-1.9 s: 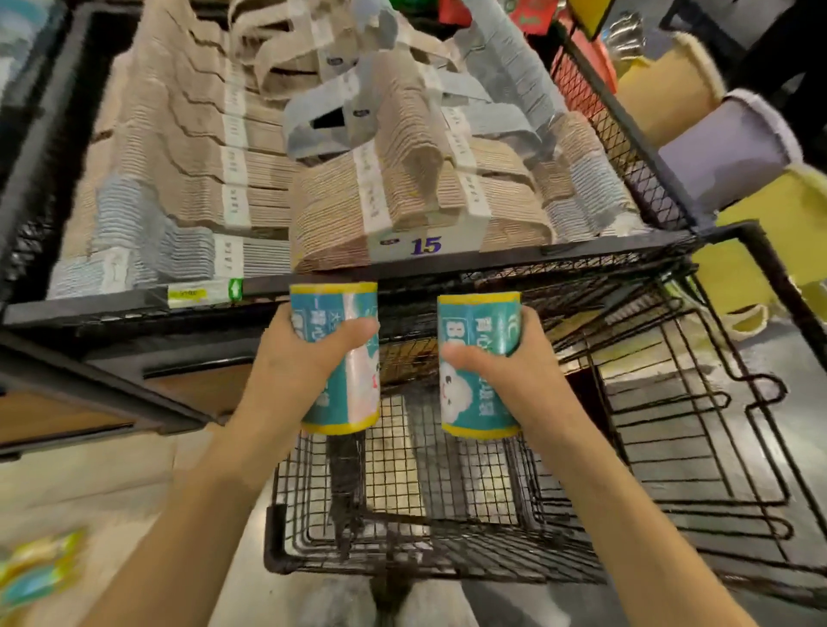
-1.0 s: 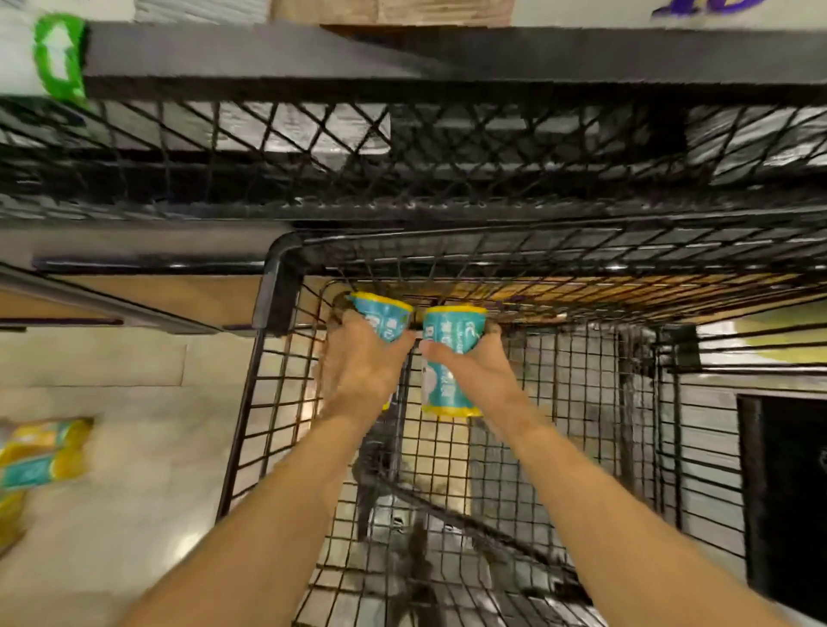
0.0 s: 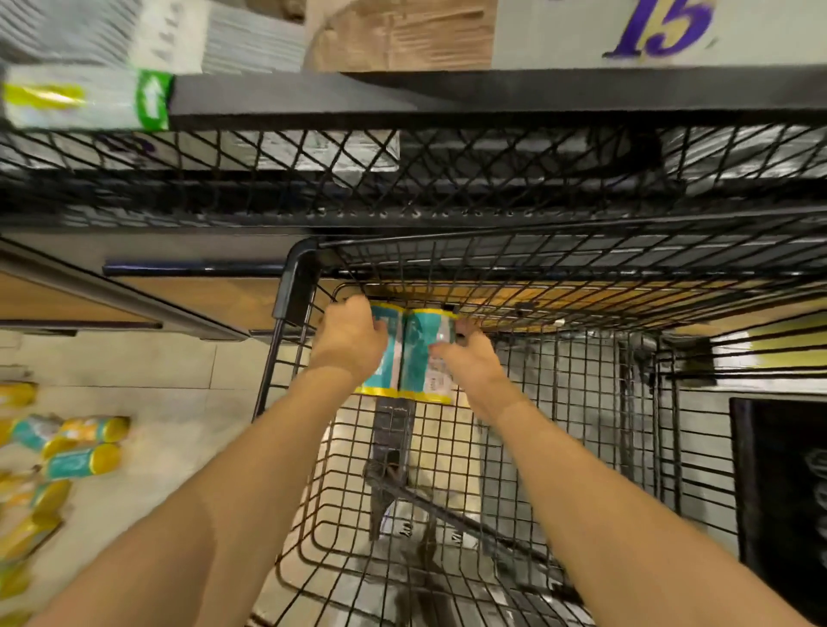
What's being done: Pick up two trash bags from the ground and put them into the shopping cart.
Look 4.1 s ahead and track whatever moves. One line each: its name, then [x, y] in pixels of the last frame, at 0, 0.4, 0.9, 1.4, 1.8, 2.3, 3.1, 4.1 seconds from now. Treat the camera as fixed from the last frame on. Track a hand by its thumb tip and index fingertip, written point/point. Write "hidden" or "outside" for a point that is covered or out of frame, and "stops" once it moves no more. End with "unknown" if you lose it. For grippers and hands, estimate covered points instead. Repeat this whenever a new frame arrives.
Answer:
left hand: [376, 318]/[364, 321] [330, 341]/[341, 305] unknown
right hand: [422, 348]/[438, 333] [448, 356]/[462, 322] unknown

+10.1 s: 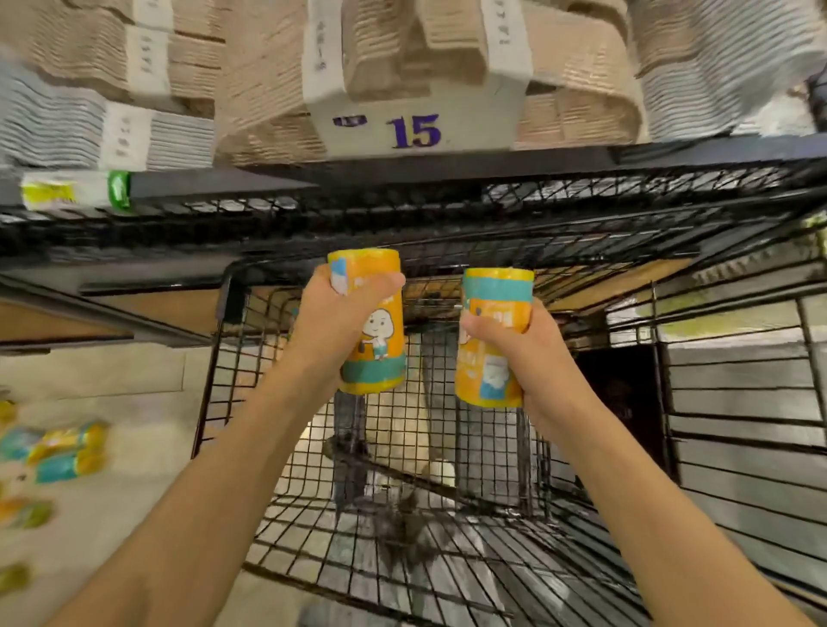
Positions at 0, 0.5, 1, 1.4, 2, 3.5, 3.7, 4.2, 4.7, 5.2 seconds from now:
orange trash bag roll: [368, 321] [385, 340] [394, 339] [394, 339] [391, 340] [389, 346] [389, 346] [389, 346] hidden hidden
orange trash bag roll: [494, 337] [470, 349] [466, 357] [460, 361] [453, 361] [429, 354] [447, 372] [447, 372] hidden hidden
left hand: [396, 276]/[377, 270] [416, 313]/[388, 310] [420, 316]/[371, 298] [420, 327]/[374, 301] [413, 323]/[379, 300] [364, 348]/[351, 302] [341, 348]/[322, 289] outside unknown
right hand: [459, 321]/[481, 300] [446, 341]/[459, 324] [441, 346]/[457, 333] [433, 351]/[453, 340] [427, 350]/[447, 341] [413, 347]/[428, 311] [408, 342]/[425, 288] outside unknown

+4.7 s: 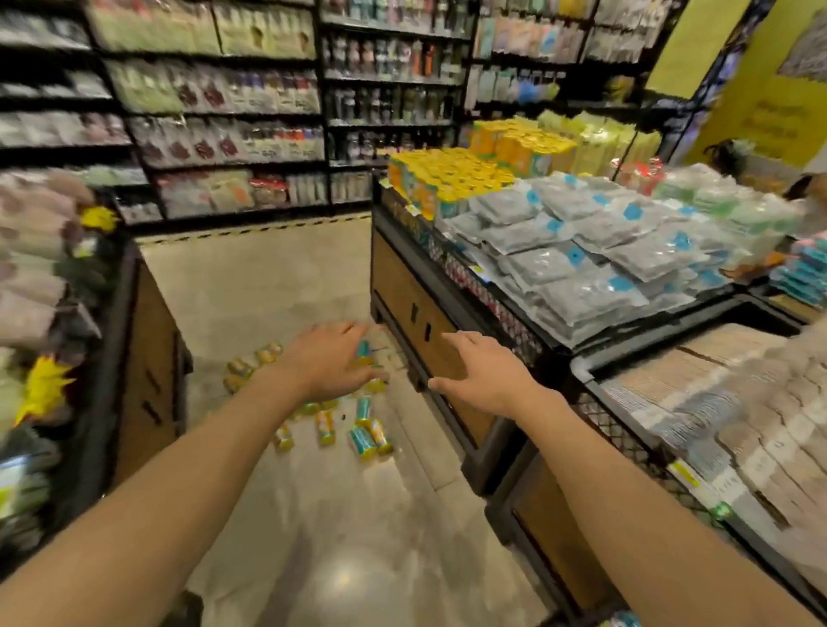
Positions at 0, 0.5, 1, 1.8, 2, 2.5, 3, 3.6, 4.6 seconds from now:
orange trash bag roll: [381, 437] [381, 437] [381, 437] [381, 437] [381, 437] [381, 437] [381, 437] [378, 437] [384, 414]
left hand: [383, 368]/[366, 321] [292, 318]/[270, 287] [295, 259]/[277, 237] [330, 324]/[321, 308] [334, 368]/[324, 353] [340, 417]/[331, 402] [343, 421]/[336, 403] [346, 427]/[342, 408] [355, 447]/[370, 434]
right hand: [427, 379]/[442, 329] [345, 312]/[354, 280] [342, 253]/[347, 231] [353, 318]/[358, 303] [354, 362]/[359, 348] [360, 411]/[364, 393] [369, 420]/[377, 405] [365, 435]/[377, 433] [374, 411]/[379, 409]

